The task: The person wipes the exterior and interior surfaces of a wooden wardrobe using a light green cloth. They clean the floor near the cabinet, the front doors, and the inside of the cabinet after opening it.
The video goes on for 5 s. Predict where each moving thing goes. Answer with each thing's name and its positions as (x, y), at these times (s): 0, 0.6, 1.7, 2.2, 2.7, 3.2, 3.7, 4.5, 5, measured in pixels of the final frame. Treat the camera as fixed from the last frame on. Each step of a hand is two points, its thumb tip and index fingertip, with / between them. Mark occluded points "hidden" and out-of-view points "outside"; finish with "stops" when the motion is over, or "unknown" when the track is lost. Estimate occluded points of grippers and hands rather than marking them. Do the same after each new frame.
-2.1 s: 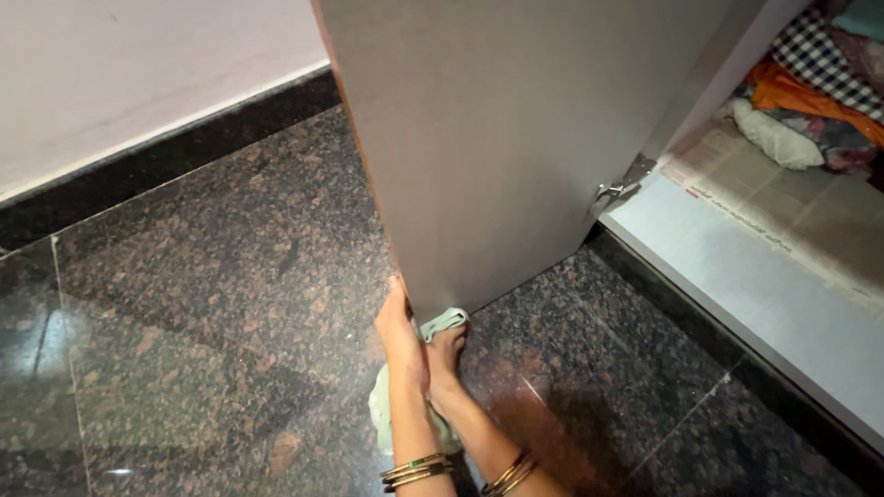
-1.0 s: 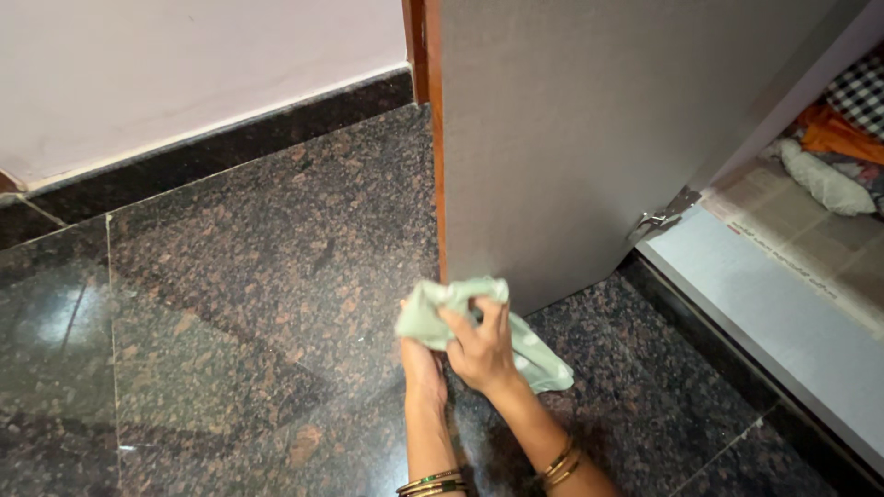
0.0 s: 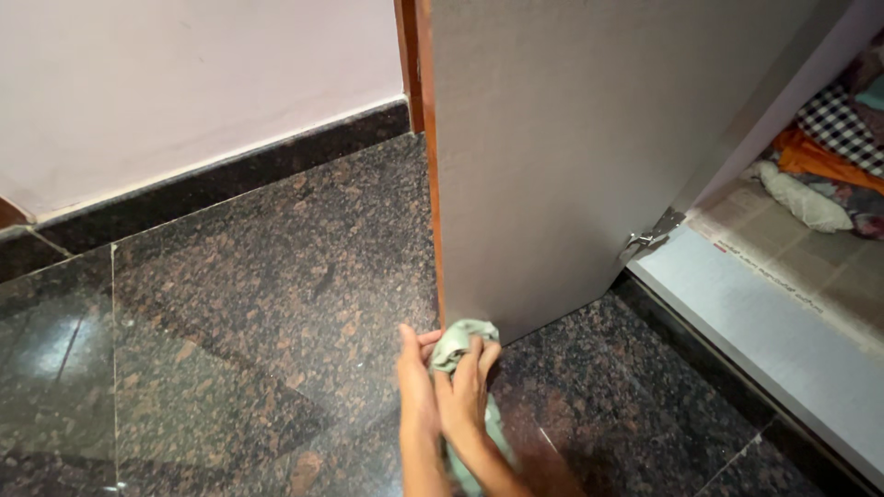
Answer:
light green patterned cloth: (467, 370) (496, 106) hidden (505, 362) (531, 405) (699, 402) (696, 392) outside outside
wooden cabinet door with dark brass handle: (580, 152) outside outside (668, 44) (668, 44) (575, 135) (527, 182) stops
left hand: (403, 328)/(446, 332) (351, 196)/(432, 197) (172, 7)/outside (256, 299)/(349, 278) (372, 335)/(414, 334) (486, 361)/(491, 362) (625, 388)/(619, 380) outside outside
right hand: (443, 364)/(473, 335) (394, 115)/outside unknown

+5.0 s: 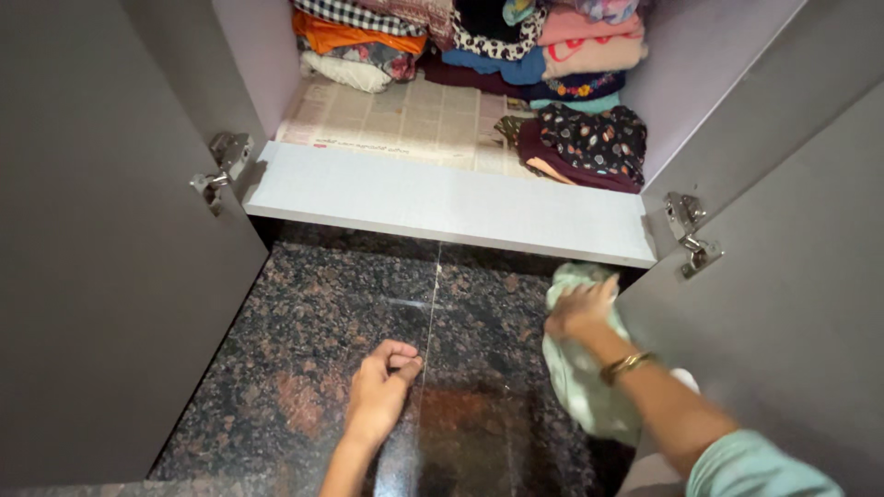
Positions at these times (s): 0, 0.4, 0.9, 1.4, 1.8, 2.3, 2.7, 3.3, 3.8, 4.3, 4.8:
light green patterned cloth: (583, 352) (446, 427) (540, 339) (359, 370) (277, 398) outside outside outside outside (212, 454) (279, 409)
wooden cabinet door with dark brass handle: (104, 248) (104, 248) (104, 248) (104, 248) (104, 248) outside outside outside outside outside outside
left hand: (416, 361)/(411, 355) (342, 388)/(343, 382) (265, 399)/(269, 386) (262, 389)/(263, 380) (115, 451)/(123, 437) outside outside outside outside outside outside/(113, 436)
right hand: (550, 316)/(567, 290) (430, 391)/(417, 372) (558, 275)/(584, 267) (369, 340)/(330, 323) (283, 449)/(233, 426) outside outside outside outside (247, 472)/(233, 416) (291, 450)/(286, 371)

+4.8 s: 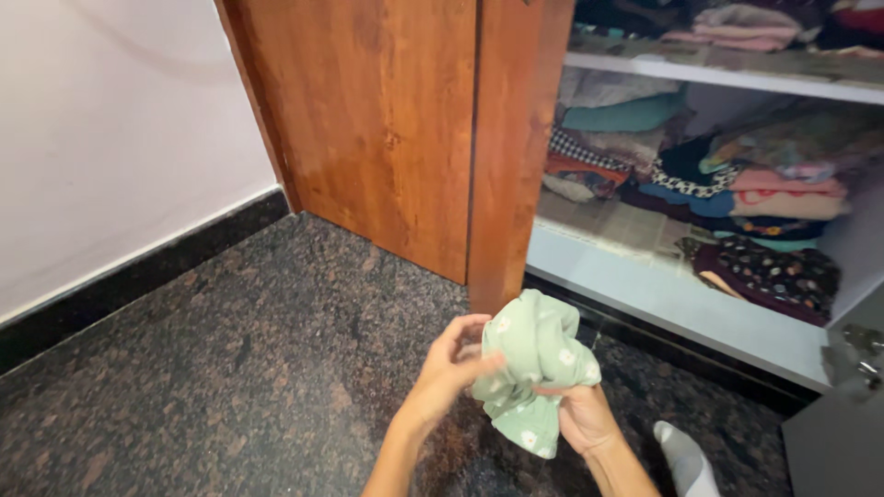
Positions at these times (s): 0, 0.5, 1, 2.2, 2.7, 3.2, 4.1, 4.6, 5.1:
light green patterned cloth: (533, 362) (517, 368) (517, 370) (497, 399) (467, 362) (749, 317) (831, 319) outside (859, 143)
wooden cabinet door with dark brass handle: (518, 138) (600, 145) (600, 145) (600, 145) (600, 145) (600, 145) (600, 145) (756, 12) outside
wooden cabinet door with bright brass handle: (845, 442) (845, 442) (845, 442) (845, 442) (845, 442) (845, 442) outside outside outside
left hand: (500, 356)/(494, 321) (492, 318)/(485, 312) (469, 322)/(479, 323) (463, 357)/(443, 357) (426, 325)/(463, 325) (657, 291)/(704, 282) (757, 155)/(801, 170) outside outside
right hand: (538, 387)/(539, 342) (517, 405)/(521, 347) (559, 338)/(561, 313) (519, 343)/(530, 339) (496, 353)/(525, 301) (807, 315)/(862, 320) outside outside outside

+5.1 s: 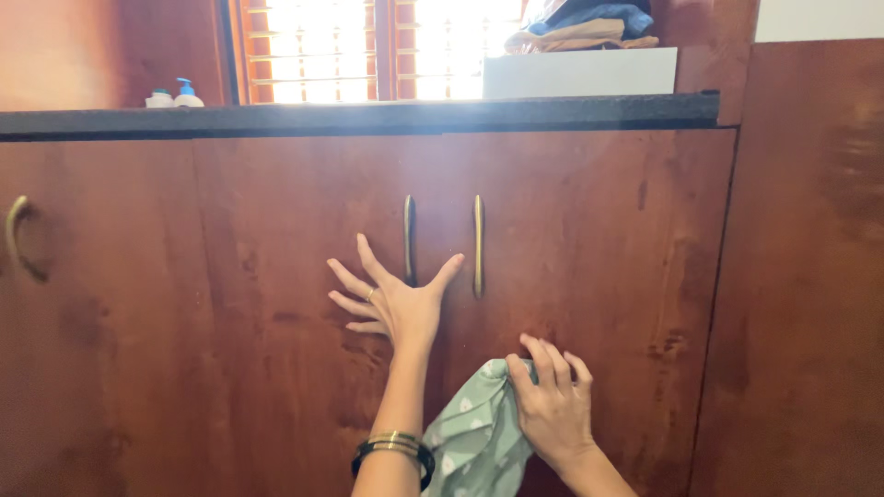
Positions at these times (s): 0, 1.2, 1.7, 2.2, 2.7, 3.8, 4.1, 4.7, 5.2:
light green patterned cloth: (483, 428) (553, 239) (524, 206) (641, 213) (621, 247) (552, 304) (482, 303) (480, 320) (470, 278)
wooden cabinet door with dark brass handle: (318, 324) (330, 277) stops
wooden cabinet door with bright brass handle: (580, 318) (541, 258) stops
left hand: (463, 262)/(356, 236) (456, 241)/(409, 230) (443, 243)/(402, 221) (453, 247)/(384, 216) (461, 260)/(389, 221) (461, 278)/(397, 219) (453, 275)/(394, 220) (432, 285)/(399, 227) (418, 259)/(404, 232)
right hand: (513, 377)/(508, 349) (496, 255)/(506, 214) (458, 217)/(434, 177) (562, 202)/(579, 143) (550, 252)/(577, 191) (494, 302)/(488, 271) (472, 310)/(465, 259) (448, 326)/(455, 267) (441, 237)/(444, 173)

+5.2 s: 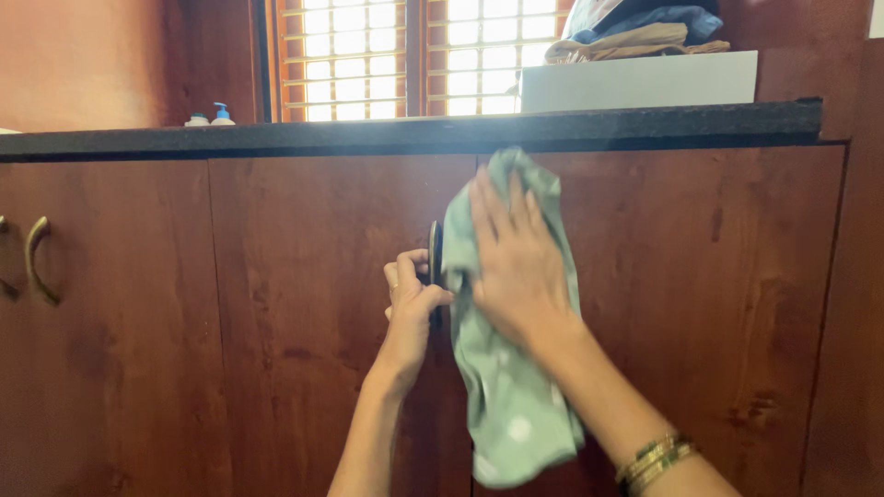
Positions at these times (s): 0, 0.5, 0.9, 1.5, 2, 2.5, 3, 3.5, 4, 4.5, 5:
light green patterned cloth: (511, 318) (517, 376) (635, 339) (691, 259) (689, 348) (631, 402) (562, 306) (555, 434) (490, 465) (591, 397) (574, 358)
left hand: (448, 292)/(432, 259) (454, 275)/(434, 267) (485, 289)/(426, 262) (419, 247)/(425, 238) (422, 252)/(448, 265) (494, 320)/(468, 263) (475, 335)/(443, 252) (477, 323)/(436, 261) (480, 324)/(428, 266) (483, 339)/(430, 275) (483, 348)/(423, 277)
right hand: (475, 267)/(481, 190) (489, 392)/(477, 328) (623, 310)/(646, 257) (664, 205)/(715, 137) (635, 339)/(650, 274) (560, 429)/(532, 384) (512, 300)/(500, 230) (511, 450)/(476, 387) (453, 480)/(429, 414) (549, 372)/(586, 305) (527, 339)/(553, 276)

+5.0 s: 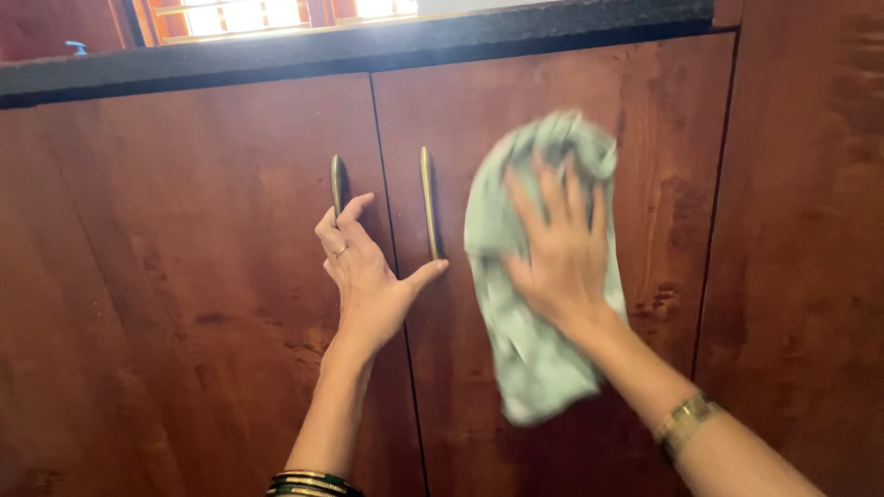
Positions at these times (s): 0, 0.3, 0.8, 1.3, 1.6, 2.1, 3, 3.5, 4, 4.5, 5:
light green patterned cloth: (541, 262) (431, 197) (451, 240) (522, 340) (505, 217) (502, 295) (654, 312) (662, 254) (657, 342) (498, 373) (490, 474)
left hand: (445, 266)/(366, 197) (428, 257)/(350, 197) (432, 260)/(350, 175) (404, 218)/(345, 189) (382, 195)/(340, 186) (350, 137)/(321, 157) (515, 262)/(466, 146) (494, 292)/(468, 168) (415, 262)/(385, 185) (428, 263)/(388, 213) (432, 336)/(391, 286)
right hand: (491, 250)/(513, 177) (380, 185)/(354, 110) (415, 222)/(417, 129) (474, 326)/(475, 259) (464, 178)/(487, 84) (439, 276)/(421, 215) (634, 307)/(614, 258) (628, 208)/(657, 151) (615, 305)/(674, 256) (444, 369)/(429, 326) (452, 483)/(418, 444)

